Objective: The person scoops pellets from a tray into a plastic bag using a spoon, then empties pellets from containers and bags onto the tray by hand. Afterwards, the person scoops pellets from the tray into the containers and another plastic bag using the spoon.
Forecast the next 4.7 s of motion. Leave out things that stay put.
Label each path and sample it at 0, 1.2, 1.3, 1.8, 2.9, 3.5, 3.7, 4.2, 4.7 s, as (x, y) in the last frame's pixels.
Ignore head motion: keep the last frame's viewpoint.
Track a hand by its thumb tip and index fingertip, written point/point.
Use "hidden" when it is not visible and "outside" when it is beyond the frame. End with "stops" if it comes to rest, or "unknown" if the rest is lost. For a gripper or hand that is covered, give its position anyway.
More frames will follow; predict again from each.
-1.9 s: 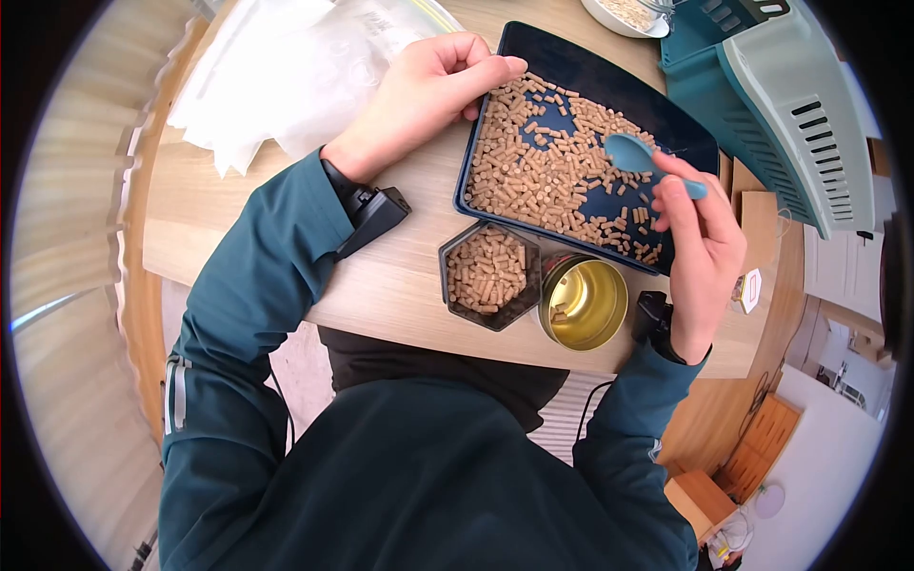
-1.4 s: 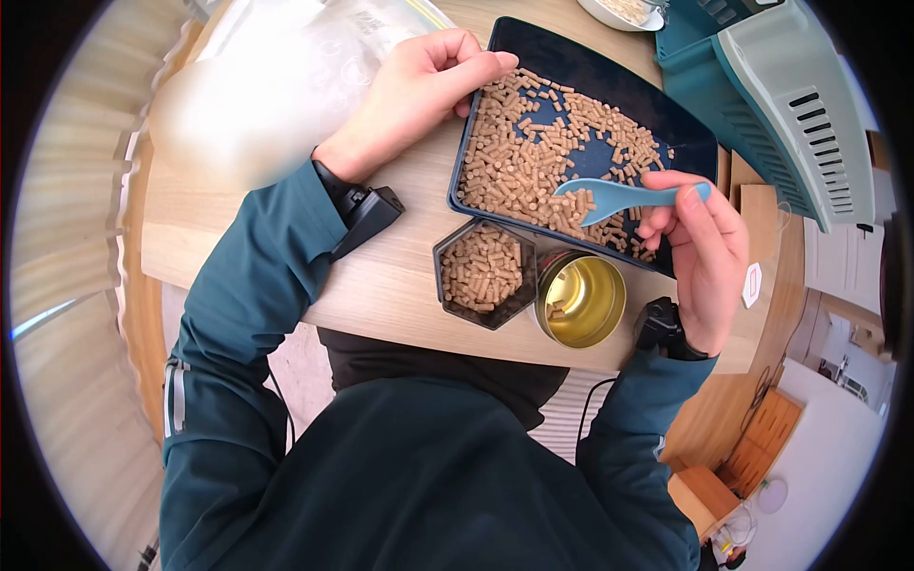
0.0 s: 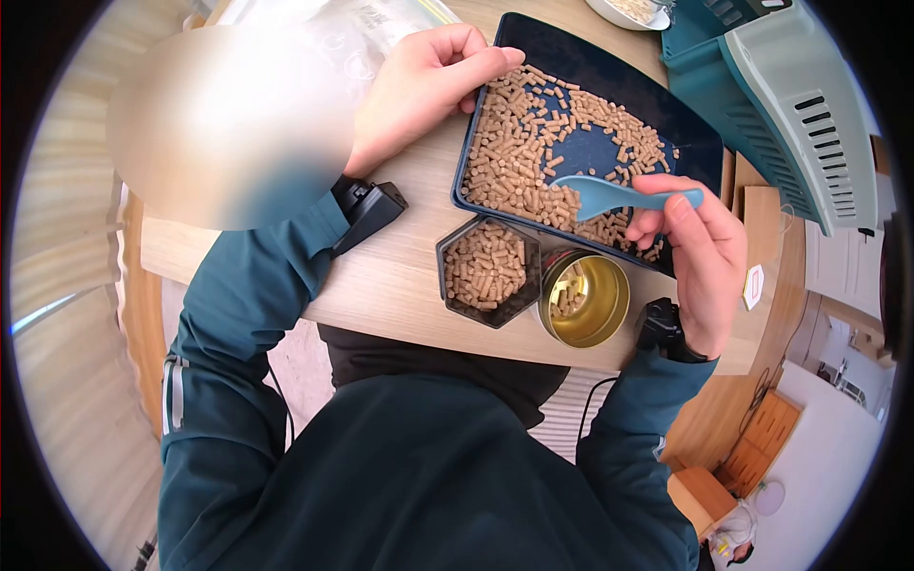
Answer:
light blue plastic spoon: (618, 198) (635, 205) (624, 203) (624, 197) (709, 202) (662, 188) stops
round gold tin: (584, 300) (584, 300) (584, 300) (584, 300) (584, 300) (584, 300) (584, 300) (568, 353) (421, 305)
black hexagonal container: (488, 270) (488, 270) (488, 270) (488, 270) (488, 270) (488, 270) (488, 270) (431, 273) (317, 234)
left hand: (512, 60)/(488, 87) (512, 60)/(489, 87) (512, 61)/(490, 87) (512, 59)/(489, 88) (517, 62)/(494, 87) (488, 225)/(456, 150) (497, 360)/(530, 287) (448, 318)/(416, 254) (343, 282)/(267, 222)
right hand: (671, 202)/(640, 186) (672, 196)/(654, 188) (666, 199)/(646, 188) (692, 191)/(654, 177) (749, 199)/(742, 188) (687, 322)/(746, 293) (574, 346)/(659, 307) (541, 380)/(627, 348) (503, 334)/(536, 299)

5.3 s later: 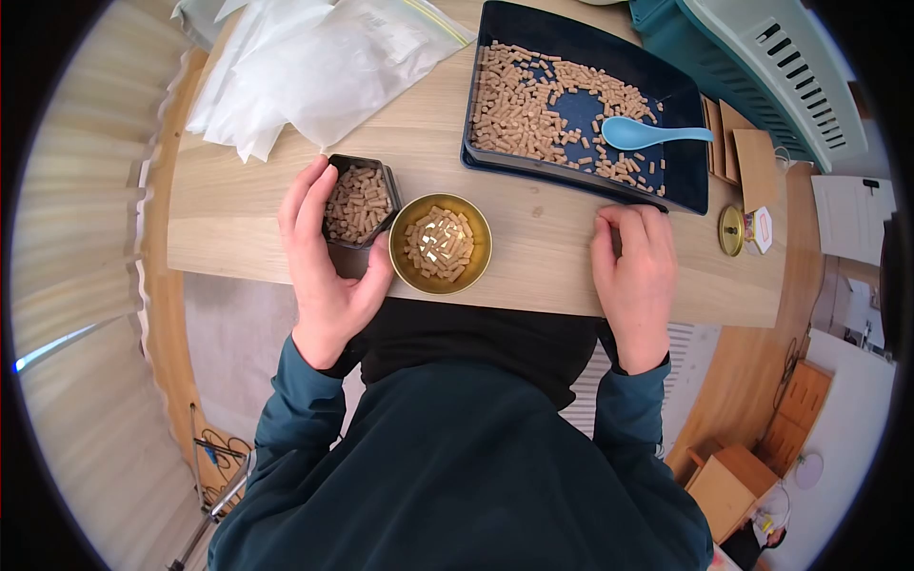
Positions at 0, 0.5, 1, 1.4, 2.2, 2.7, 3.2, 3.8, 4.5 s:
round gold tin: (440, 244) (440, 244) (440, 244) (440, 244) (440, 244) (440, 244) (440, 244) (449, 244) (595, 229)
black hexagonal container: (358, 203) (362, 203) (365, 202) (364, 201) (365, 200) (365, 202) (368, 201) (362, 202) (501, 212)
left hand: (372, 234)/(331, 167) (378, 232)/(333, 167) (374, 234)/(331, 170) (376, 234)/(333, 169) (376, 234)/(333, 170) (379, 234)/(337, 172) (379, 236)/(338, 175) (375, 250)/(323, 185) (480, 270)/(477, 197)
right hand: (609, 225)/(613, 220) (500, 258)/(498, 235) (541, 220)/(539, 190) (538, 220)/(542, 193) (555, 227)/(554, 214) (503, 256)/(501, 228) (521, 279)/(526, 271) (467, 302)/(472, 275) (620, 282)/(638, 257)

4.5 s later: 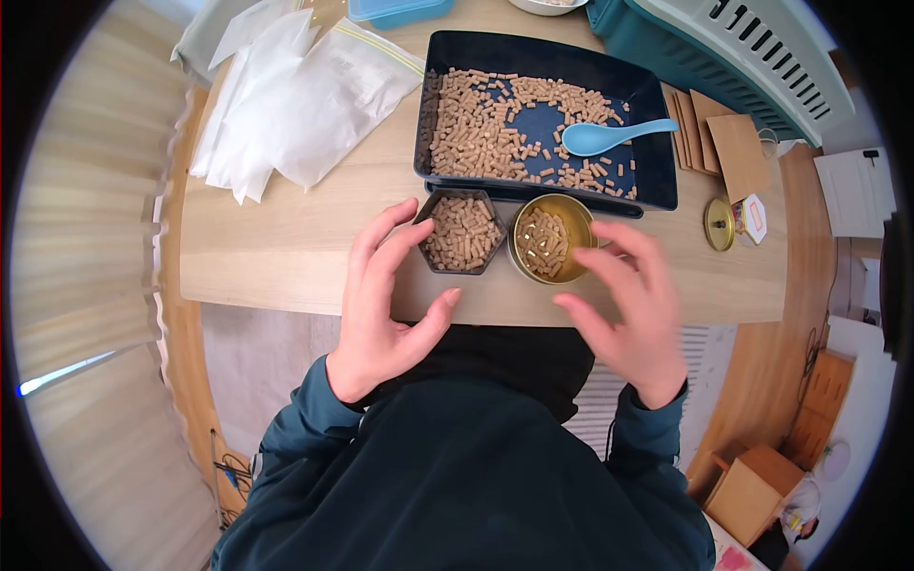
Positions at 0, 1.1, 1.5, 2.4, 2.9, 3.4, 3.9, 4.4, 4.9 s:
light blue plastic spoon: (613, 136) (586, 151) (552, 143) (587, 112) (617, 146) (543, 141) (578, 124) (585, 112) (536, 142)
left hand: (439, 287)/(422, 220) (444, 52)/(424, 74) (442, 57)/(426, 77) (442, 54)/(425, 78) (442, 52)/(424, 78) (444, 62)/(427, 81) stops
right hand: (578, 288)/(591, 261) (599, 132)/(643, 147) (556, 120)/(574, 136) (628, 100)/(626, 105) (649, 152)/(664, 131) (566, 134)/(572, 130) (624, 97)/(621, 102) (626, 118)/(631, 107) (565, 133)/(566, 133)

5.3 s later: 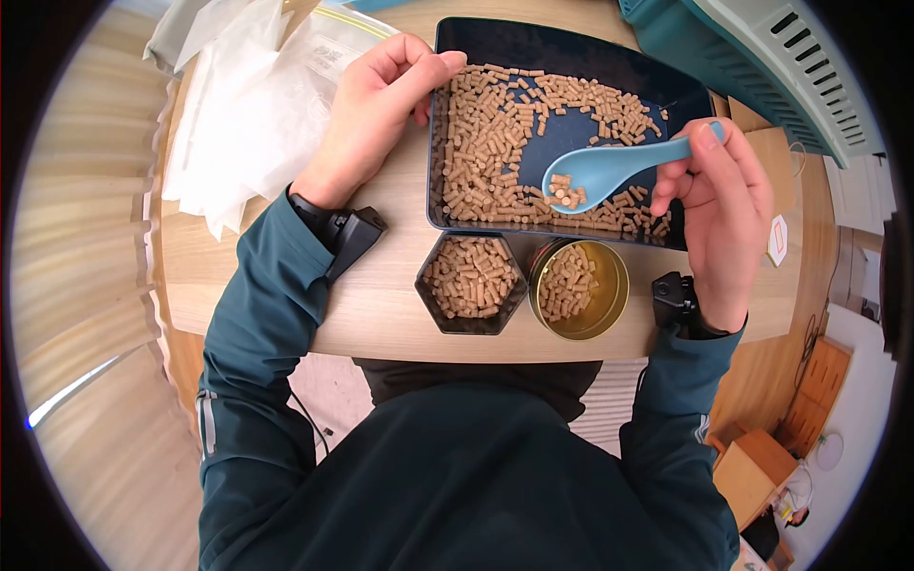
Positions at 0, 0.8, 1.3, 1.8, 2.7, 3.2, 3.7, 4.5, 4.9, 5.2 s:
light blue plastic spoon: (624, 161) (616, 149) (576, 178) (609, 162) (672, 102) (659, 105) stops
round gold tin: (578, 288) (578, 288) (578, 288) (578, 288) (578, 288) (578, 288) (585, 281) (559, 326) stops
right hand: (703, 130)/(680, 141) (657, 149)/(661, 150) (618, 189)/(624, 188) (651, 161)/(653, 161) (720, 112)/(721, 110) (543, 335)/(569, 258) (565, 322)/(596, 275) (595, 277)/(564, 243) (585, 277)/(533, 239) (598, 289)/(560, 251)

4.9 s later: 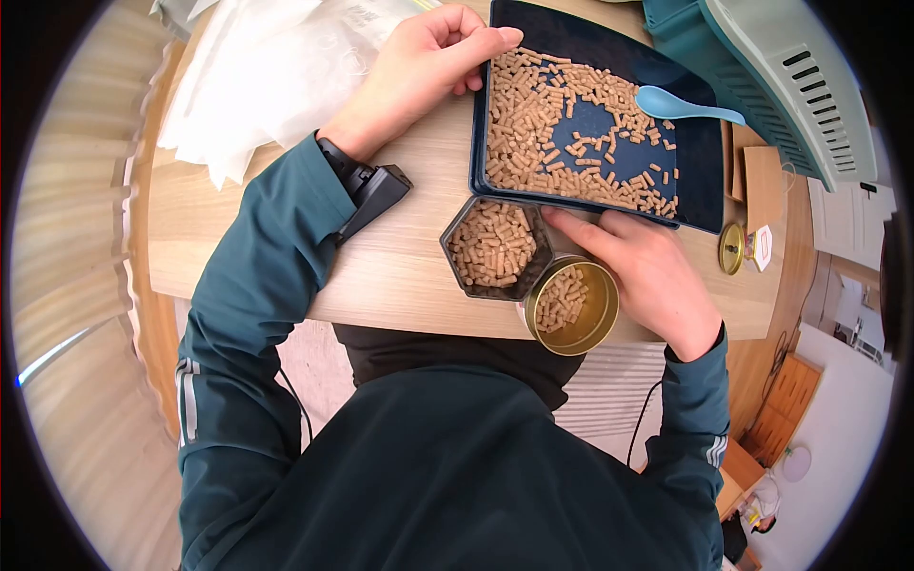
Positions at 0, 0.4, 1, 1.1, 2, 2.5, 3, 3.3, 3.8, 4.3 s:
light blue plastic spoon: (683, 108) (683, 108) (683, 108) (683, 108) (683, 108) (689, 111) (714, 132) (606, 145) (596, 148) (691, 163)
round gold tin: (571, 305) (571, 305) (571, 305) (571, 305) (595, 255) (602, 267) stops
left hand: (516, 42)/(488, 62) (516, 42)/(489, 62) (514, 41)/(491, 61) (512, 42)/(489, 62) (507, 40)/(479, 58) (504, 41)/(464, 43) (517, 26)/(475, 43) (519, 44)/(463, 48) stops
right hand: (601, 257)/(558, 215) (611, 271)/(581, 230) (626, 257)/(631, 251) (637, 264)/(642, 253) (628, 242)/(647, 249) (750, 126)/(757, 115) (738, 141)/(750, 160) (654, 156)/(664, 158) (653, 150)/(646, 155) (777, 180)/(766, 169)

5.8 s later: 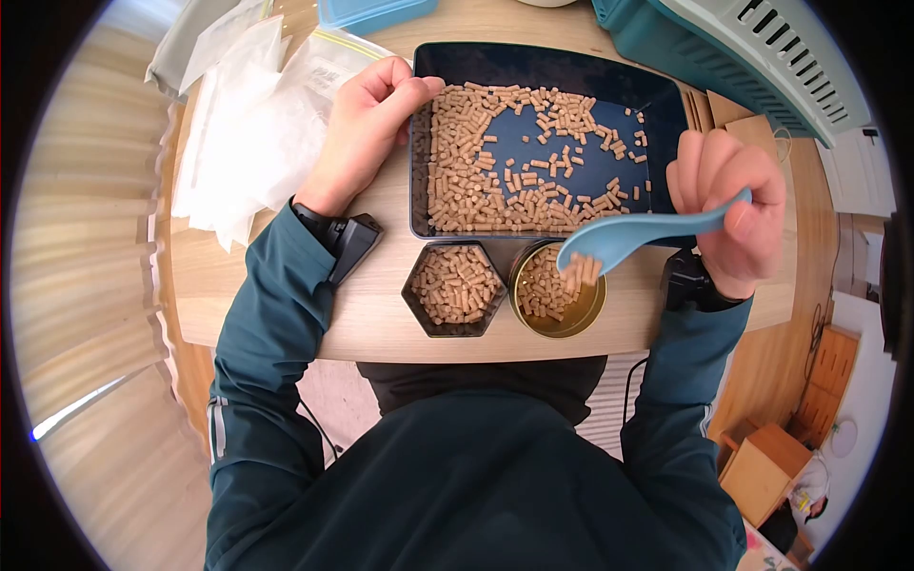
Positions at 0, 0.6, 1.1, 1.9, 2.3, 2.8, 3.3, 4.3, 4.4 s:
light blue plastic spoon: (640, 230) (546, 179) (589, 167) (610, 112) (551, 176) (621, 204) (577, 167) (593, 158) (614, 165)
right hand: (738, 200)/(721, 201) (590, 179)/(600, 180) (667, 128)/(658, 146) (628, 132)/(640, 133) (606, 168)/(608, 173) (721, 183)/(705, 186) (619, 170)/(629, 168) (673, 139)/(658, 143) (710, 161)/(694, 161)

